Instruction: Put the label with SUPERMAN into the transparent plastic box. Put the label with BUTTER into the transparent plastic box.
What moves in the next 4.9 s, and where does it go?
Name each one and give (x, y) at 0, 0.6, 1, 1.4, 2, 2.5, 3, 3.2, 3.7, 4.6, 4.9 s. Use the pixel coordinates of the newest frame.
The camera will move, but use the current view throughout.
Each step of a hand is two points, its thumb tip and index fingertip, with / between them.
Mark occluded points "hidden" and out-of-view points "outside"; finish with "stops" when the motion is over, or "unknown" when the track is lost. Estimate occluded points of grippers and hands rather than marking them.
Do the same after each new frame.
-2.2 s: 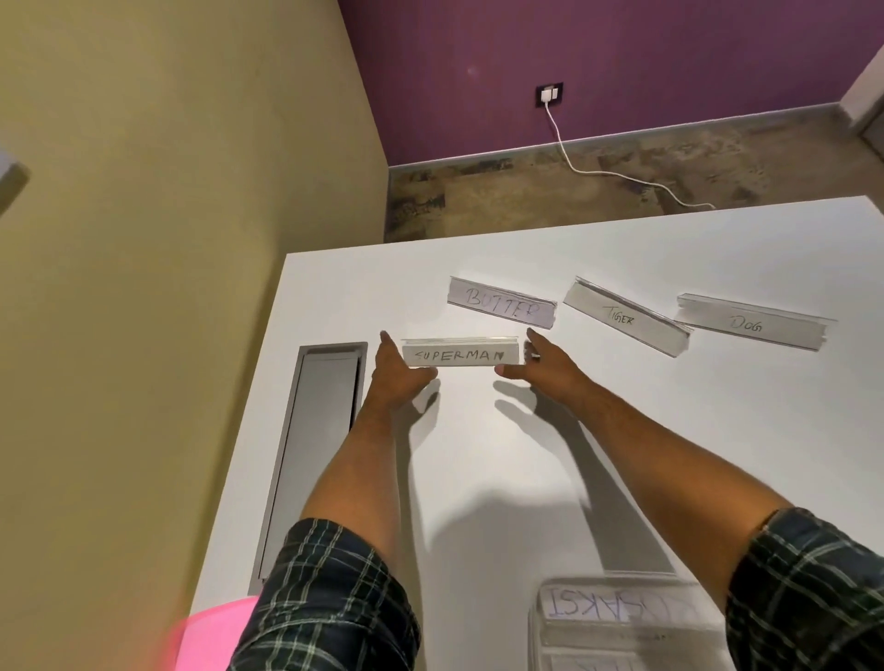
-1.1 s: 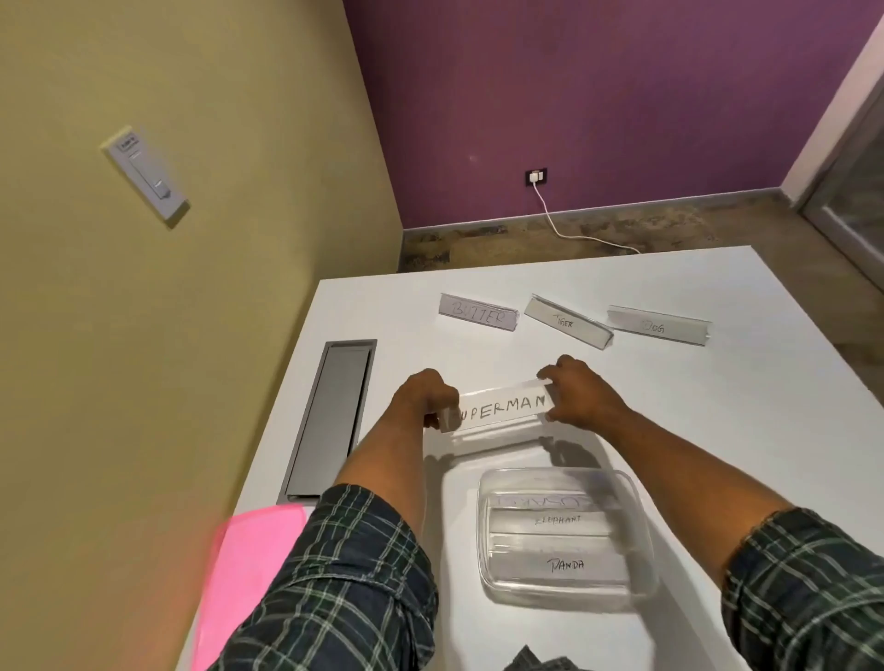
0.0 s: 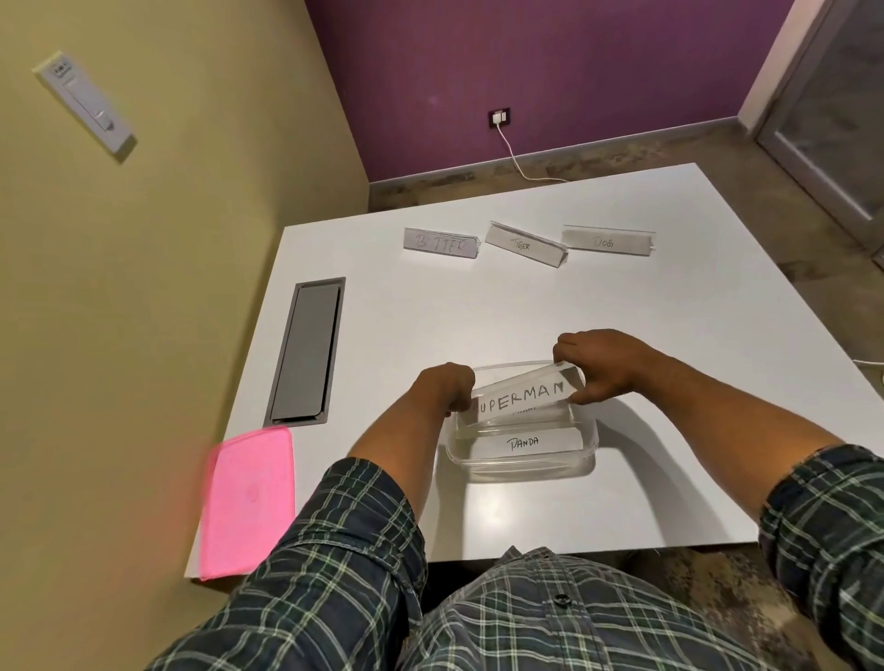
SUPERMAN label: (519, 394) (514, 402) (511, 406) stops
BUTTER label: (441, 242) (441, 242) (441, 242) (441, 242) (441, 242) (441, 242) (441, 242) (441, 242) (441, 242) (444, 257) (454, 278)
left hand: (453, 400)/(456, 403) (461, 406)/(462, 402) (457, 404)/(463, 401) (453, 402)/(463, 403) (475, 403)/(469, 399) (461, 337)/(453, 314) (437, 284)/(417, 248) (432, 273)/(411, 241) (422, 256)/(405, 235) (406, 261)/(405, 256) (409, 282)/(408, 279)
right hand: (573, 402)/(567, 366) (578, 404)/(561, 378) (574, 397)/(555, 379) (567, 390)/(559, 388) (561, 394)/(557, 389) (510, 319)/(511, 314) (497, 287)/(502, 265) (489, 277)/(496, 257) (458, 267)/(486, 241) (468, 262)/(477, 249) (496, 279)/(499, 267)

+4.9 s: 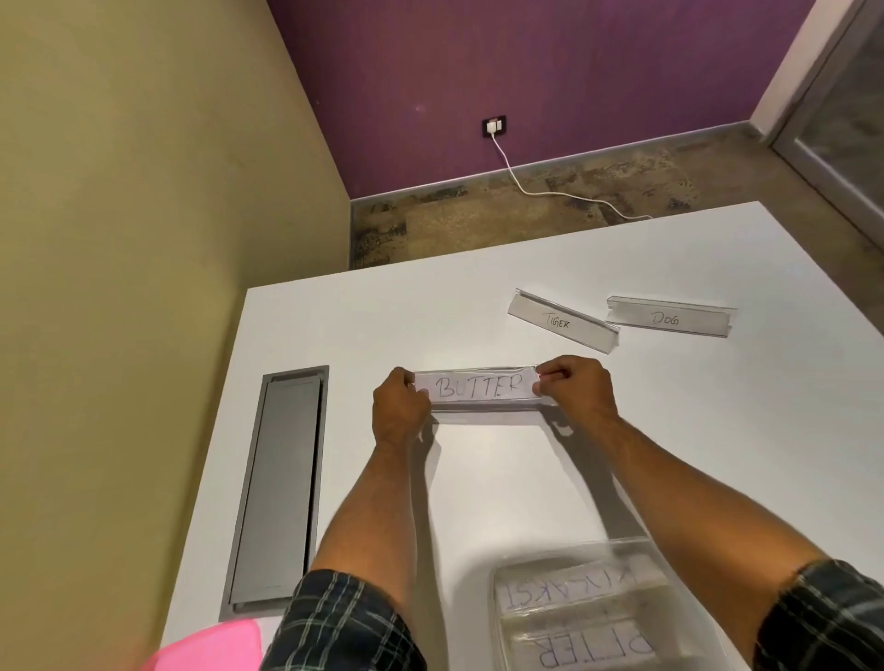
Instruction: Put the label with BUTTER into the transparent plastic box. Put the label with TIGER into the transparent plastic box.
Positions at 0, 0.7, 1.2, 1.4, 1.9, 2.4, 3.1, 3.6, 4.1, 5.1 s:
BUTTER label: (478, 386) (534, 475) (586, 569) (598, 596) (596, 605) (580, 610) (578, 614) (589, 616) stops
left hand: (417, 397)/(415, 390) (477, 518)/(456, 514) (521, 619)/(493, 620) (538, 647)/(501, 643) (518, 648)/(494, 613) (497, 625)/(493, 610) (526, 630)/(505, 616) (544, 527)/(524, 547) (544, 419)/(512, 377) (539, 348)/(507, 308)
right hand: (540, 394)/(542, 376) (600, 514)/(593, 444) (666, 606)/(642, 527) (675, 639)/(652, 553) (671, 650)/(664, 582) (670, 604)/(652, 583) (658, 600)/(641, 574) (666, 522)/(662, 511) (654, 424)/(678, 387) (616, 378)/(638, 329)

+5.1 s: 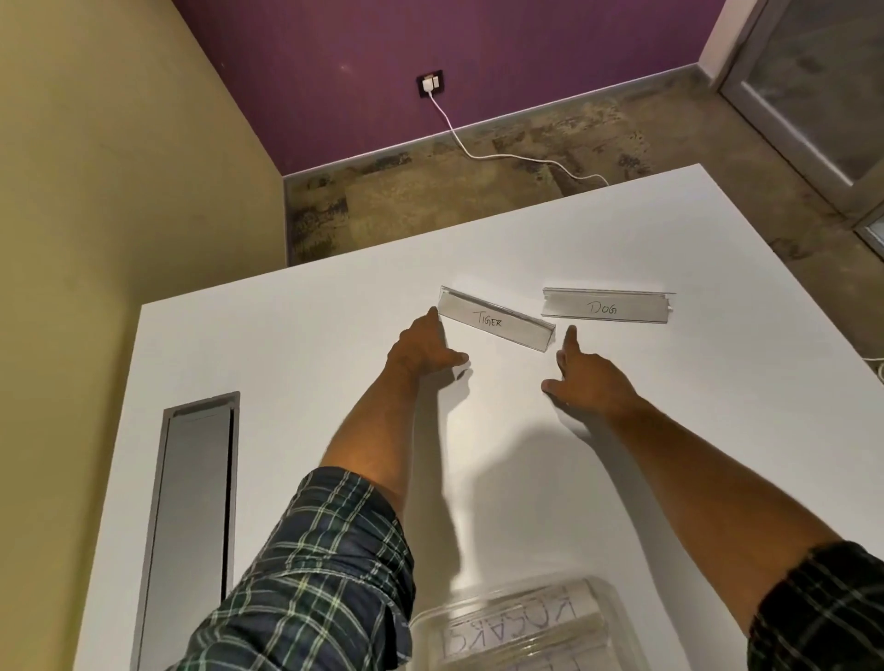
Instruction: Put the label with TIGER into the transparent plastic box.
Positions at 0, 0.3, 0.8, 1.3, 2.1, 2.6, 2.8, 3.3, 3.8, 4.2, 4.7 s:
TIGER label: (496, 320) (497, 319) (487, 345) (473, 419) (503, 589) outside outside (523, 662) stops
left hand: (467, 356)/(432, 311) (471, 338)/(424, 284) (431, 344)/(425, 324) (388, 419)/(399, 393) (396, 643)/(397, 624) outside outside outside outside (478, 631)/(455, 613) (555, 515)/(499, 436)
right hand: (550, 384)/(572, 326) (552, 383)/(559, 326) (544, 402)/(549, 344) (539, 454)/(537, 431) (589, 642)/(571, 553) outside/(591, 619) outside/(603, 629) (606, 661)/(570, 619) (619, 657)/(589, 632) (589, 633)/(591, 579) (657, 502)/(695, 445)

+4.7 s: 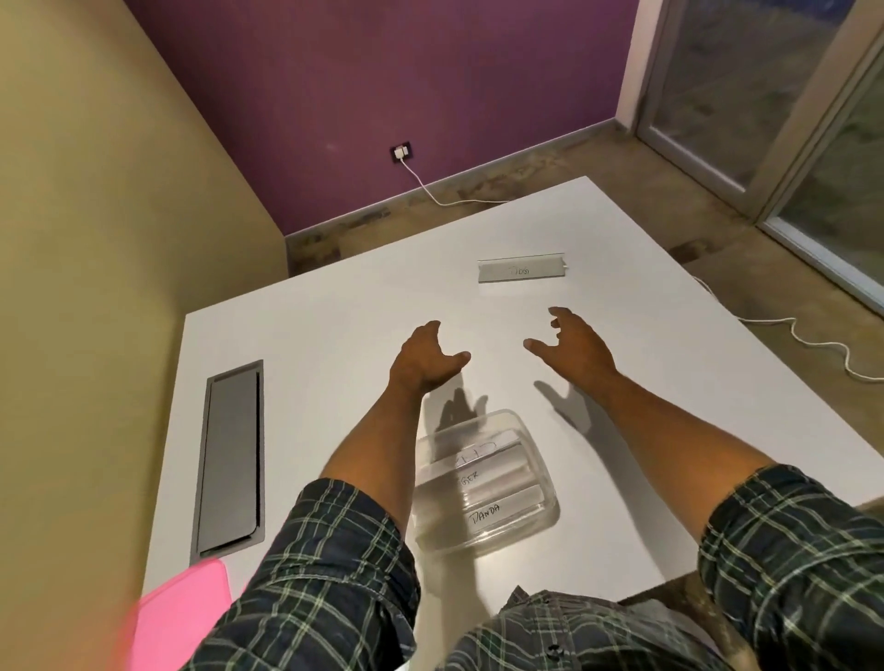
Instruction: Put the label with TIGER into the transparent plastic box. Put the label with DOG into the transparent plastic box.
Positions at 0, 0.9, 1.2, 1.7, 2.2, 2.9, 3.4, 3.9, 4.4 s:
DOG label: (521, 268) (521, 268) (521, 265) (522, 274) (509, 318) (466, 405) (470, 479) (483, 498) (483, 502)
left hand: (465, 353)/(433, 322) (499, 286)/(468, 263) (503, 275)/(469, 254) (499, 278)/(480, 271) (470, 326)/(459, 312) (422, 442)/(404, 421) (437, 512)/(417, 491) (444, 536)/(429, 502) (428, 534)/(422, 511)
right hand: (527, 341)/(552, 313) (542, 279)/(571, 258) (532, 272)/(566, 250) (544, 279)/(566, 255) (553, 321)/(549, 290) (508, 421)/(503, 384) (515, 481)/(509, 444) (528, 494)/(522, 455) (537, 502)/(520, 464)

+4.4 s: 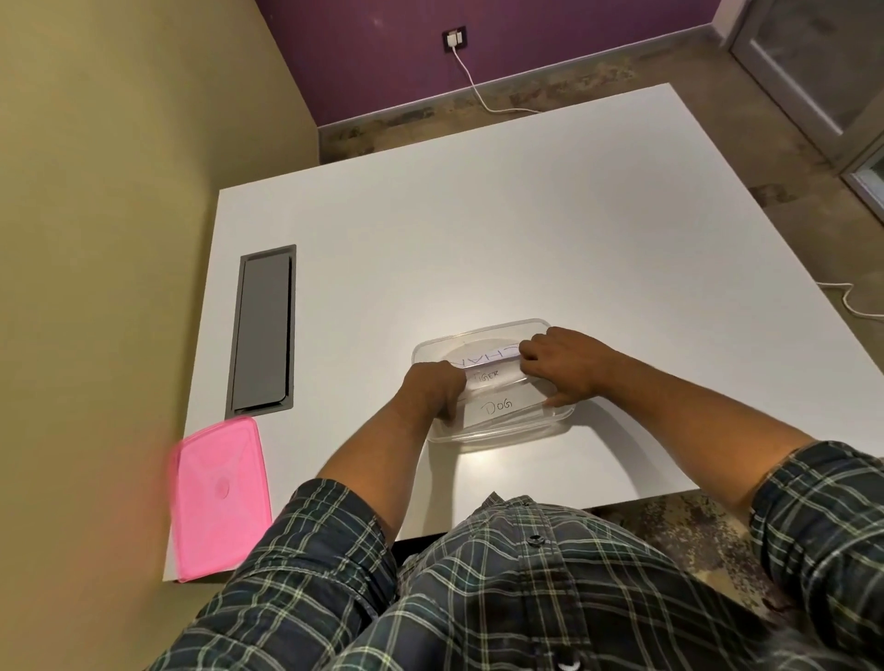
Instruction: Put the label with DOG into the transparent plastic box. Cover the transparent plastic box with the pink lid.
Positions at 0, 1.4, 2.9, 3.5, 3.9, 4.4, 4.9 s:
pink plastic lid: (221, 498) (221, 498) (221, 498) (249, 485) (252, 482) (271, 457) (292, 393)
left hand: (446, 422)/(443, 402) (456, 415)/(445, 393) (250, 475)/(189, 459) (226, 509)/(162, 517) (202, 502)/(175, 522) (194, 501)/(203, 503) (219, 425)/(227, 416)
right hand: (555, 409)/(544, 372) (514, 387)/(516, 369) (299, 421)/(287, 396) (235, 458)/(236, 431) (239, 448)/(240, 433) (247, 402)/(255, 408) (298, 332)/(304, 332)

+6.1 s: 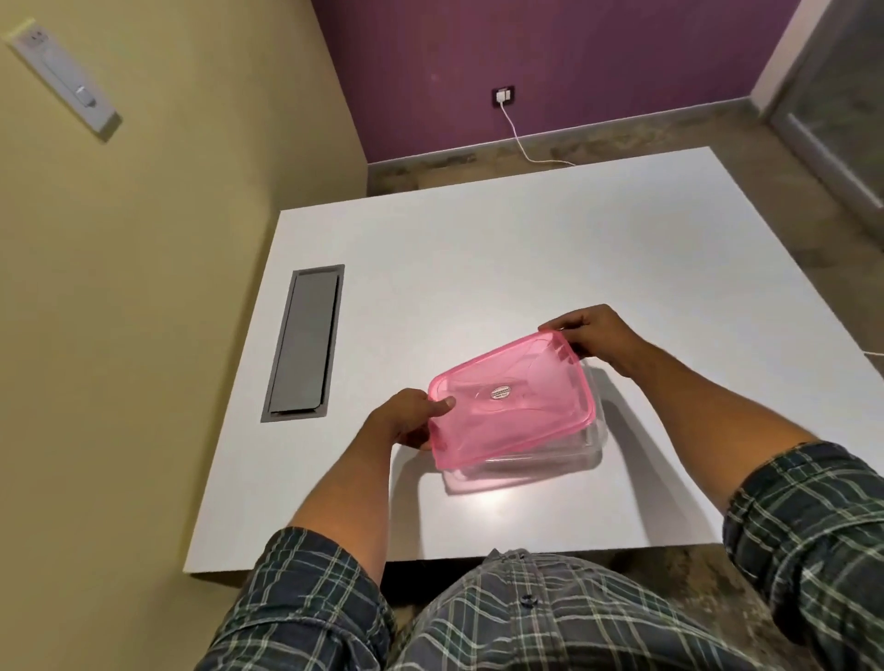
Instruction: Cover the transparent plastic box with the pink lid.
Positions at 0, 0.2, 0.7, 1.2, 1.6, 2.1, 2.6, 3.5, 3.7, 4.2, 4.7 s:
pink plastic lid: (508, 398) (523, 403) (529, 408) (529, 406) stops
left hand: (458, 404)/(440, 420) (474, 403)/(448, 420) (477, 403)/(445, 414) (463, 386)/(445, 394) (462, 382)/(441, 391) (456, 370)/(449, 374) (451, 372)/(447, 379) (470, 464)/(457, 361) (464, 464)/(454, 361) stops
right hand: (566, 346)/(549, 337) (588, 351)/(570, 349) (569, 362)/(577, 354) (564, 358)/(582, 364) (568, 355)/(591, 362) (570, 344)/(581, 368) (570, 346)/(575, 360) (580, 439)/(556, 368) (586, 444)/(554, 367) (585, 445)/(551, 366) (587, 442)/(561, 352)

